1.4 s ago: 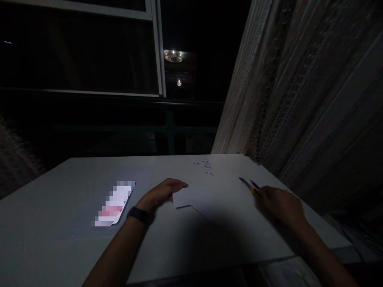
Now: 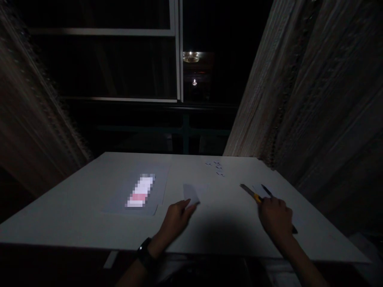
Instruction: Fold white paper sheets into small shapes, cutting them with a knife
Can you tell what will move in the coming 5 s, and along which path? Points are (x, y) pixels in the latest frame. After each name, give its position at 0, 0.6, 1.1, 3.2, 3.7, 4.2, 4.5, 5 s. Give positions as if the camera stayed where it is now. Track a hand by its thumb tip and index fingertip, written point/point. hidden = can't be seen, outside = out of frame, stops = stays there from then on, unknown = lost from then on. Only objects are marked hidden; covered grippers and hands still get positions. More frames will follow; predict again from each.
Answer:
white paper sheet: (196, 195) (202, 201) (203, 197) (201, 204) (194, 202) stops
yellow utility knife: (261, 203) (217, 201) (220, 206) (224, 218) (222, 218) (222, 219) (219, 220) (214, 221)
left hand: (195, 206)/(197, 204) (212, 219)/(206, 203) (204, 200)/(205, 189) (202, 197)/(205, 187) (193, 197)/(197, 187) (193, 197)/(197, 188) unknown
right hand: (264, 203)/(266, 205) (217, 202)/(217, 201) (218, 205)/(219, 202) (223, 219)/(223, 217) (221, 217)/(222, 218) (220, 219)/(220, 216) (219, 220)/(215, 215) (216, 224)/(211, 218)

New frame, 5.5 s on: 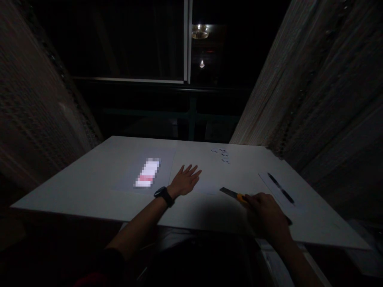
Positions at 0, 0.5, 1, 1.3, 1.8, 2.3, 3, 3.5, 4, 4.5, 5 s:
yellow utility knife: (248, 202) (229, 194) (226, 198) (220, 199) (222, 199) (214, 200) (209, 201) (207, 202) (204, 206) (267, 186) (274, 193)
right hand: (247, 206)/(242, 198) (226, 195)/(225, 190) (223, 198)/(224, 196) (219, 199)/(218, 195) (218, 200)/(216, 195) (212, 201)/(211, 196) (210, 201)/(207, 198) (207, 201)/(204, 199) (208, 205)/(206, 204) (266, 185)/(268, 186) (222, 195)/(221, 184)

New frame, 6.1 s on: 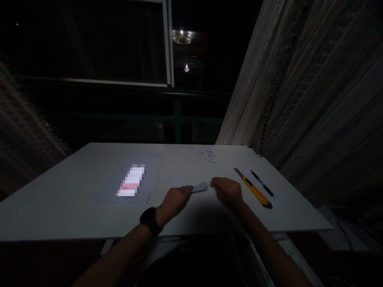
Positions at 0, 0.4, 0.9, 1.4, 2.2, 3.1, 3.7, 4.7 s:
yellow utility knife: (256, 190) (256, 190) (256, 190) (256, 190) (250, 184) (251, 181) (298, 173) (260, 185)
dark pen: (262, 183) (262, 183) (262, 183) (262, 183) (262, 183) (261, 175) (308, 168) (260, 181)
narrow white paper strip: (200, 187) (200, 188) (200, 189) (200, 189) (201, 184) (238, 154) (256, 176) hidden
left hand: (187, 194)/(193, 190) (188, 195)/(193, 190) (190, 195)/(194, 191) (190, 195)/(194, 192) (191, 194)/(199, 187) (230, 158)/(235, 155) (250, 172)/(256, 170) (199, 181)/(197, 181)
right hand: (216, 184)/(212, 183) (215, 187)/(213, 187) (210, 191)/(210, 193) (216, 194)/(211, 194) (244, 181)/(243, 179) (255, 178)/(262, 180) (291, 172)/(293, 179) (262, 181)/(263, 186)

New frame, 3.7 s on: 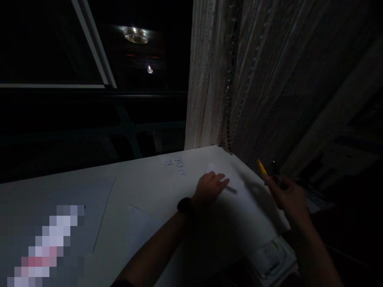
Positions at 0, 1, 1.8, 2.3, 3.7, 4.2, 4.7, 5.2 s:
white paper sheet: (142, 227) (145, 228) (144, 228) (145, 211) (158, 201) (155, 193) (154, 193) (154, 199)
yellow utility knife: (267, 177) (233, 196) (235, 208) stops
dark pen: (276, 171) (233, 190) (240, 198) stops
left hand: (221, 184)/(226, 180) (157, 218)/(157, 217) (138, 217)/(136, 221) (131, 200)/(128, 213) (153, 216)/(146, 190) (155, 220)/(145, 188) (154, 218)/(147, 189) (135, 201)/(150, 206)
right hand: (261, 178)/(264, 183) (235, 191)/(237, 194) (146, 229)/(159, 227) (171, 183)/(176, 188) (161, 190)/(164, 193) (159, 192)/(161, 199) (157, 193)/(163, 200) (162, 190)/(164, 198)

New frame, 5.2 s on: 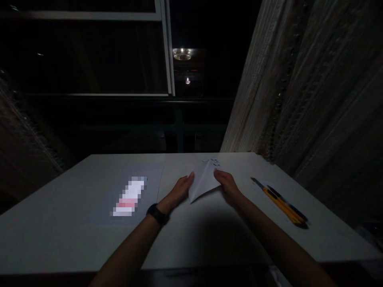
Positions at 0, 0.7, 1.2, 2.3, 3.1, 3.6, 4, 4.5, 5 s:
white paper sheet: (203, 180) (200, 178) (205, 177) (215, 170) (206, 188) (208, 186) stops
left hand: (194, 175)/(201, 184) (187, 172)/(185, 167) (183, 180)/(189, 171) (207, 189)/(208, 184) (199, 180)/(197, 174) stops
right hand: (215, 171)/(213, 180) (217, 174)/(213, 174) (225, 179)/(220, 171) (216, 170)/(216, 164) (203, 184)/(208, 172) stops

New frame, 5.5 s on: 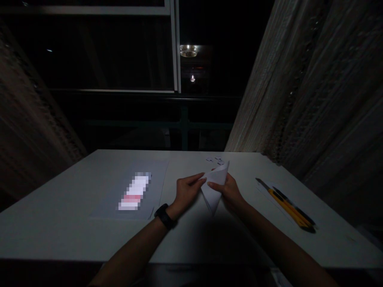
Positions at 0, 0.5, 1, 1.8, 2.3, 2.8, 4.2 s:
white paper sheet: (214, 186) (214, 189) (217, 188) (210, 176) (208, 180) stops
left hand: (206, 180)/(204, 174) (207, 181)/(206, 176) (208, 181)/(206, 177) (207, 163)/(206, 156) (202, 169)/(202, 163) stops
right hand: (211, 184)/(214, 173) (216, 177)/(219, 168) (222, 172)/(227, 165) (213, 150)/(219, 144) (207, 155)/(212, 148) stops

